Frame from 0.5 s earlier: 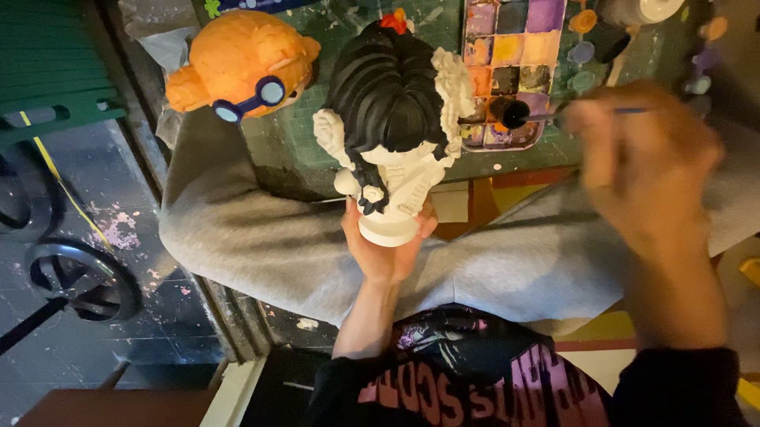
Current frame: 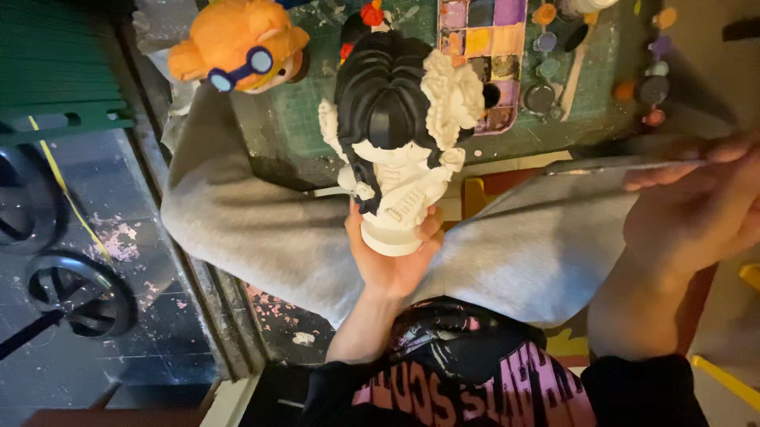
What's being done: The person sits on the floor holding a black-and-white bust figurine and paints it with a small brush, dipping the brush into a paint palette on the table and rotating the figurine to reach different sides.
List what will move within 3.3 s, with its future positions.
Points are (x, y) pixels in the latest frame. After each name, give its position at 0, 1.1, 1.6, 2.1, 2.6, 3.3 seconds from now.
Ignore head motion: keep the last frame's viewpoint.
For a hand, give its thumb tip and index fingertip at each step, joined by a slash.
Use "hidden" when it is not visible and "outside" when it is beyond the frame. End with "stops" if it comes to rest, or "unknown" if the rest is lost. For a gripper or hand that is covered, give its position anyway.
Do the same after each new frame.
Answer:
black-and-white bust figurine: (394, 140) (428, 212) (421, 216) (417, 204) (424, 210) (425, 206)
small blue-handled paintbrush: (629, 165) (553, 333) (563, 348) (584, 303) (572, 319) (571, 335)
left hand: (352, 200)/(414, 179) (361, 286)/(436, 258) (357, 299)/(429, 267) (360, 271)/(434, 251) (367, 263)/(445, 263) (370, 256)/(440, 249)
right hand: (750, 167)/(703, 167) outside/(620, 391) outside/(632, 412) (643, 337)/(660, 313) (622, 391)/(618, 365) (662, 426)/(650, 394)

